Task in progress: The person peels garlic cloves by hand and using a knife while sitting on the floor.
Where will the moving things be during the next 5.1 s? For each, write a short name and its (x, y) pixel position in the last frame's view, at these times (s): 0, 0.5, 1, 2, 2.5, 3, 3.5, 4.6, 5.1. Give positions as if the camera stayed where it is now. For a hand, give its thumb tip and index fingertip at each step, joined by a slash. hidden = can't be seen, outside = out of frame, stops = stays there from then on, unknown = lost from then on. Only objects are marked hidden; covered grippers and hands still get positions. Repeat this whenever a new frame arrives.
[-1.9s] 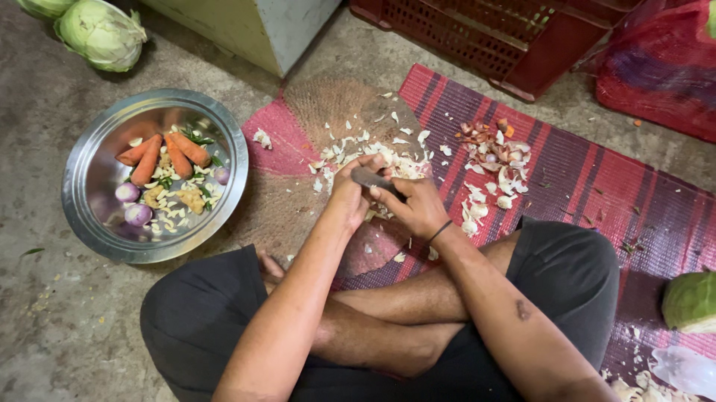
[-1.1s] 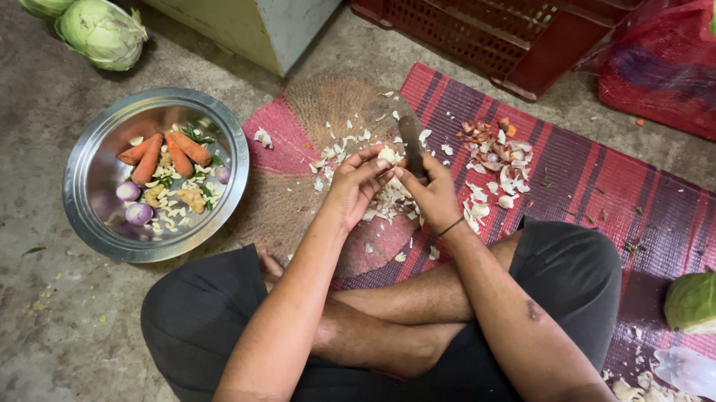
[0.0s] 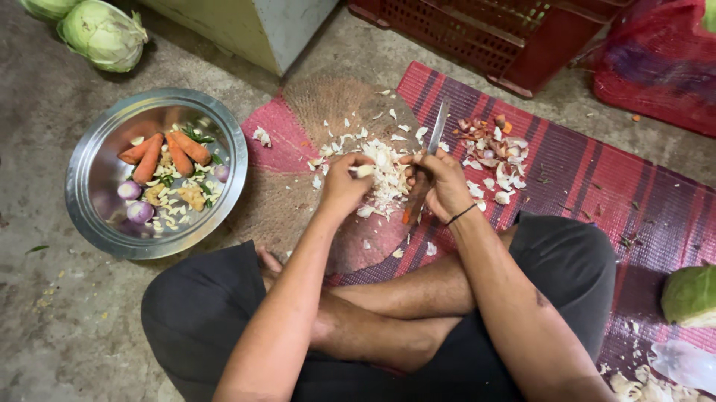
kitchen knife with dark blade: (431, 156) (410, 174) (409, 181) (409, 196) (405, 175) stops
garlic clove: (364, 171) (393, 180) (393, 173) (390, 170) (390, 167) (380, 170) (381, 168) (388, 171) (391, 172)
left hand: (371, 181)/(371, 164) (388, 189)/(393, 177) (386, 176)/(389, 170) (382, 173)/(384, 165) (380, 168)/(384, 163) (376, 168)/(382, 167) (374, 169)/(375, 161) (381, 172)/(390, 166) (383, 173)/(392, 168)
right hand: (421, 158)/(418, 156) (393, 179)/(397, 183) (405, 163)/(399, 191) (398, 166)/(404, 197) (397, 163)/(409, 195) (397, 168)/(403, 199) (394, 179)/(394, 181) (395, 172)/(403, 188) (398, 172)/(402, 193)

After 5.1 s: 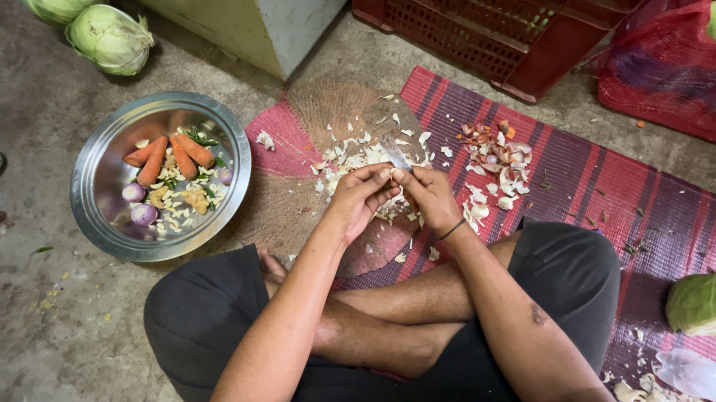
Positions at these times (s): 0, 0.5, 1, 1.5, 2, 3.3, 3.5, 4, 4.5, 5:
left hand: (383, 173)/(393, 168) (386, 175)/(392, 170) (375, 168)/(380, 159) (384, 173)/(387, 165) (386, 172)/(388, 162) (377, 168)/(377, 153) (380, 170)/(382, 157) (382, 168)/(392, 162) stops
right hand: (399, 173)/(402, 193) (401, 172)/(400, 195) (401, 172)/(406, 190) (401, 171)/(405, 197) (401, 168)/(411, 197) (398, 171)/(403, 186) (397, 172)/(391, 184) (398, 172)/(393, 170) stops

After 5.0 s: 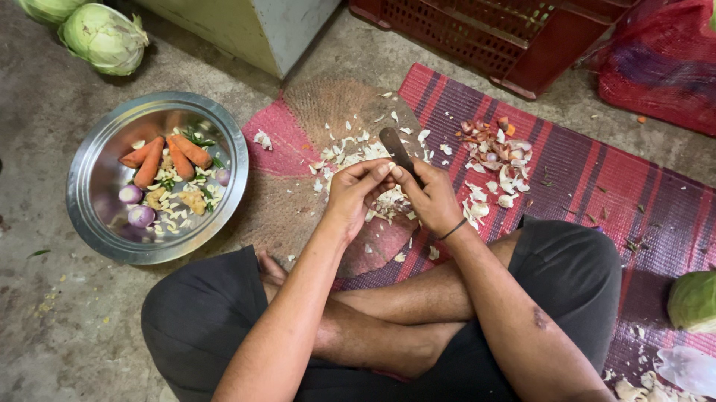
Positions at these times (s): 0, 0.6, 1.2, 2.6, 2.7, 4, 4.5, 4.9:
right hand: (397, 170)/(394, 170) (396, 169)/(393, 187) (396, 172)/(397, 182) (400, 167)/(404, 195) (402, 166)/(408, 195) (401, 177)/(400, 174) stops

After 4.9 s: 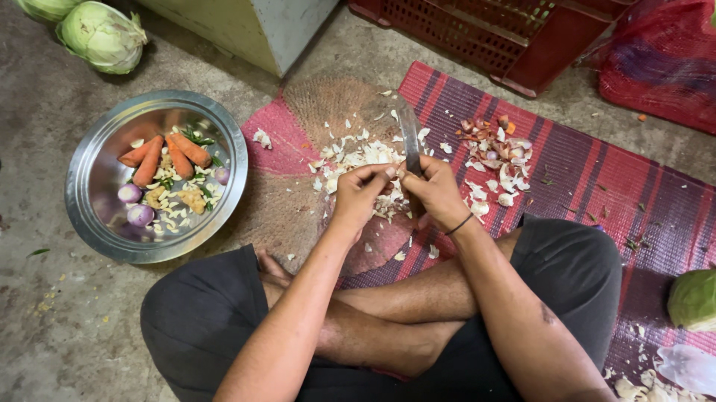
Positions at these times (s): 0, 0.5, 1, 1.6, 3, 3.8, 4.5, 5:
garlic clove: (398, 172) (375, 162) (381, 166) (396, 171) (399, 171) (394, 168) (388, 167) (394, 173)
left hand: (390, 172)/(396, 166) (364, 160)/(375, 153) (370, 162)/(379, 158) (387, 172)/(392, 161) (387, 172)/(391, 164) (384, 171)/(390, 161) (382, 171)/(384, 160) (386, 174)/(392, 164)
right hand: (403, 177)/(401, 176) (404, 171)/(404, 171) (399, 173)/(400, 167) (399, 174)/(398, 169) (402, 170)/(403, 191) (405, 168)/(413, 195) (398, 171)/(398, 171) (399, 175)/(397, 174)

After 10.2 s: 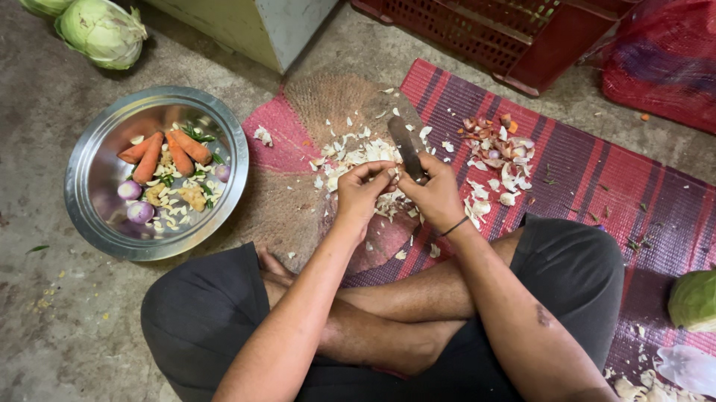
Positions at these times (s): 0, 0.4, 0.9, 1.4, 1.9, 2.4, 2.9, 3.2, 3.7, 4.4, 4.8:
kitchen knife with dark blade: (413, 165) (414, 165) (415, 163) (426, 157) (405, 171) (413, 167) (420, 163) (413, 160) (411, 163) stops
garlic clove: (396, 171) (397, 172) (389, 167) (367, 174) (380, 173) (387, 172) (391, 166) (378, 161) (392, 168) stops
left hand: (389, 173)/(393, 165) (389, 171)/(395, 165) (379, 167)/(386, 165) (348, 153)/(371, 154) (345, 145)/(384, 151) (365, 154)/(388, 157) (383, 167)/(387, 161) (372, 162)/(378, 156) (386, 170)/(391, 160) stops
right hand: (401, 178)/(403, 175) (402, 178)/(402, 173) (405, 178)/(405, 173) (403, 167)/(413, 169) (390, 181)/(392, 172) (393, 173)/(393, 168) (397, 171)/(400, 166) (403, 163)/(399, 172) stops

